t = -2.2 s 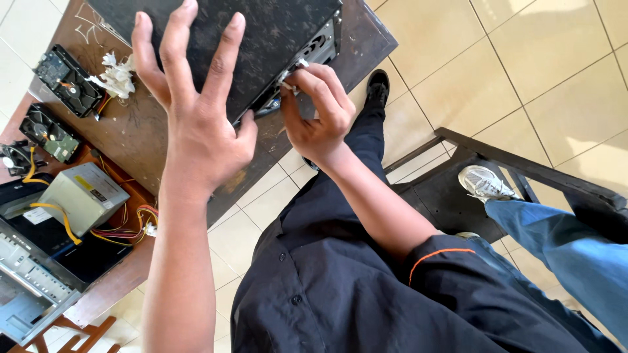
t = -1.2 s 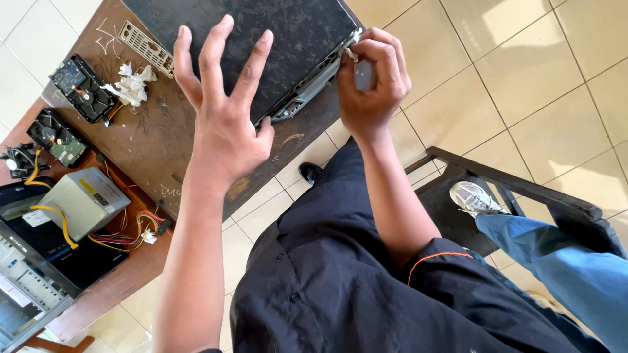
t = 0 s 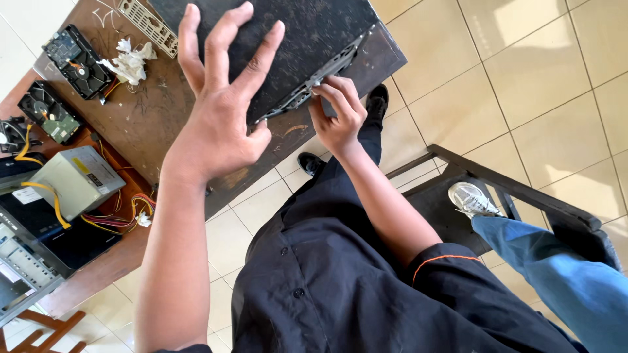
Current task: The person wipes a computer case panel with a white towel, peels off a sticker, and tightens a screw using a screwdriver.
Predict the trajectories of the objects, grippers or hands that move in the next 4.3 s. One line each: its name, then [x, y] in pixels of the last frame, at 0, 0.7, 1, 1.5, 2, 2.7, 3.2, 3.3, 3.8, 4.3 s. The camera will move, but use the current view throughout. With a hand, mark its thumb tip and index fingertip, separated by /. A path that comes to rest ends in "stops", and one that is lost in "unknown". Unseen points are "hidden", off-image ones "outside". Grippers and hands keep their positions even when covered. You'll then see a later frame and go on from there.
small white tissue wad: [314, 89] [291, 110] [279, 125] [265, 125] [288, 111] [278, 121] [299, 113] [306, 120] [327, 126] [303, 125]
black computer case: [285, 44] [289, 53] [290, 50] [290, 51] [293, 54] [294, 59] [301, 55] [295, 47] [251, 16] [251, 16]
left hand: [250, 123]/[282, 33] [251, 125]/[283, 34] [246, 129]/[281, 36] [248, 131]/[278, 38] [245, 135]/[277, 39] [245, 133]/[276, 35] [250, 127]/[271, 36] [253, 125]/[258, 32] [341, 149]/[328, 127] [314, 126]/[303, 123]
right hand: [320, 89]/[314, 89] [293, 110]/[291, 108] [285, 127]/[279, 128] [267, 133]/[266, 131] [285, 121]/[283, 121] [282, 123]/[277, 122] [300, 118]/[296, 119] [310, 121]/[309, 126] [335, 133]/[330, 123] [359, 130]/[345, 124]

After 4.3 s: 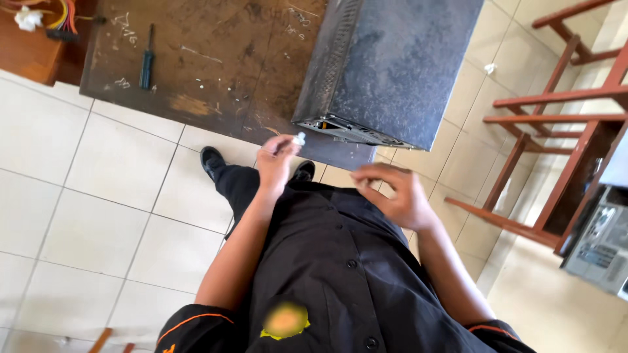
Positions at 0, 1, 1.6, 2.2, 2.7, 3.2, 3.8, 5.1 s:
small white tissue wad: [298, 140] [273, 119] [293, 123] [296, 96] [311, 106] [324, 87] outside outside
black computer case: [388, 69] [384, 30] [382, 19] [384, 14] [383, 11] [384, 8] outside outside
left hand: [304, 149]/[300, 140] [276, 120]/[275, 116] [297, 119]/[295, 119] [301, 98]/[299, 93] [314, 108]/[312, 104] [326, 86]/[325, 87] outside outside
right hand: [360, 186]/[357, 175] [386, 110]/[390, 95] [401, 92]/[403, 93] [401, 85]/[404, 87] [403, 82]/[405, 85] [404, 85]/[404, 89] [395, 80]/[395, 81] [368, 71]/[374, 44]

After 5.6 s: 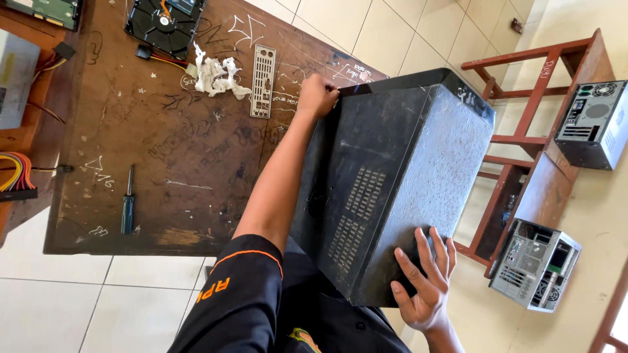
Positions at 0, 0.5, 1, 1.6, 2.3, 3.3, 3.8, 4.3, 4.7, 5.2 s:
small white tissue wad: [337, 91] [437, 62] [330, 81] hidden hidden hidden hidden [269, 233] [266, 242] [273, 248]
black computer case: [397, 186] [401, 182] [394, 180] [392, 184] [388, 181] [393, 175] [392, 217] [384, 244] [381, 228] [380, 240]
left hand: [332, 93]/[337, 101] [430, 63]/[428, 80] [330, 86]/[327, 90] [307, 125]/[307, 128] [289, 169]/[288, 171] [282, 209]/[283, 205] [282, 223]/[282, 220] [269, 235]/[269, 230] [269, 241]/[269, 236] [276, 252]/[276, 245]
right hand: [396, 282]/[398, 250] [395, 279]/[398, 248] [394, 277]/[397, 247] [399, 279]/[401, 248] [394, 277]/[400, 247] [421, 247]/[425, 240] [417, 279]/[417, 279] [408, 291]/[407, 291] [415, 273]/[410, 270] [417, 307]/[419, 284]

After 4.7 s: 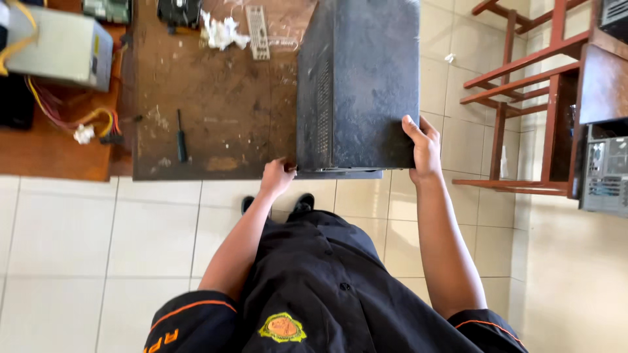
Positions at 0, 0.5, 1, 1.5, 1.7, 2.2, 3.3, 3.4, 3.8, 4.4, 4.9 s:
small white tissue wad: [293, 170] [295, 163] [303, 145] [308, 163] [284, 165] [307, 169] [308, 172] [310, 173] [305, 173] [304, 173] [293, 173]
black computer case: [360, 83] [359, 88] [358, 88] [357, 90] [356, 94] [351, 100] [355, 96] [355, 97] [356, 97] [354, 97] [359, 104]
left hand: [295, 168]/[295, 165] [298, 165]/[298, 162] [305, 150]/[305, 145] [310, 165]/[311, 162] [289, 168]/[288, 164] [308, 174]/[310, 175] [305, 177]/[309, 175] [306, 176]/[309, 175] [303, 174]/[305, 173] [305, 174]/[302, 173] [292, 173]/[292, 173]
right hand: [405, 115]/[402, 119] [411, 137]/[412, 124] [414, 144]/[407, 131] [416, 144]/[409, 133] [418, 146]/[410, 136] [416, 145]/[406, 134] [419, 148]/[408, 136] [419, 149]/[409, 136] [419, 148]/[408, 136] [418, 147]/[412, 134] [419, 147]/[416, 134]

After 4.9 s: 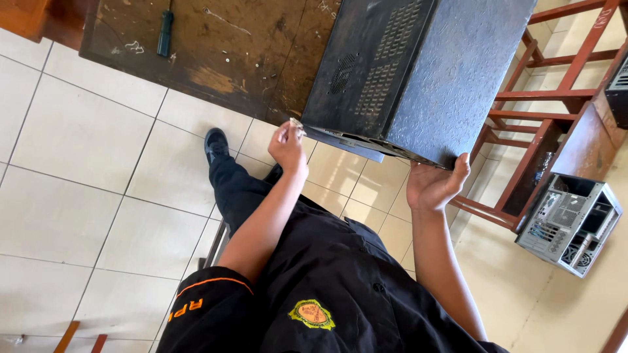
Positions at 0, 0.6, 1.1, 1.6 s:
left hand: [295, 126]/[295, 126] [299, 127]/[297, 126] [300, 127]/[300, 128] [313, 132]/[311, 129]

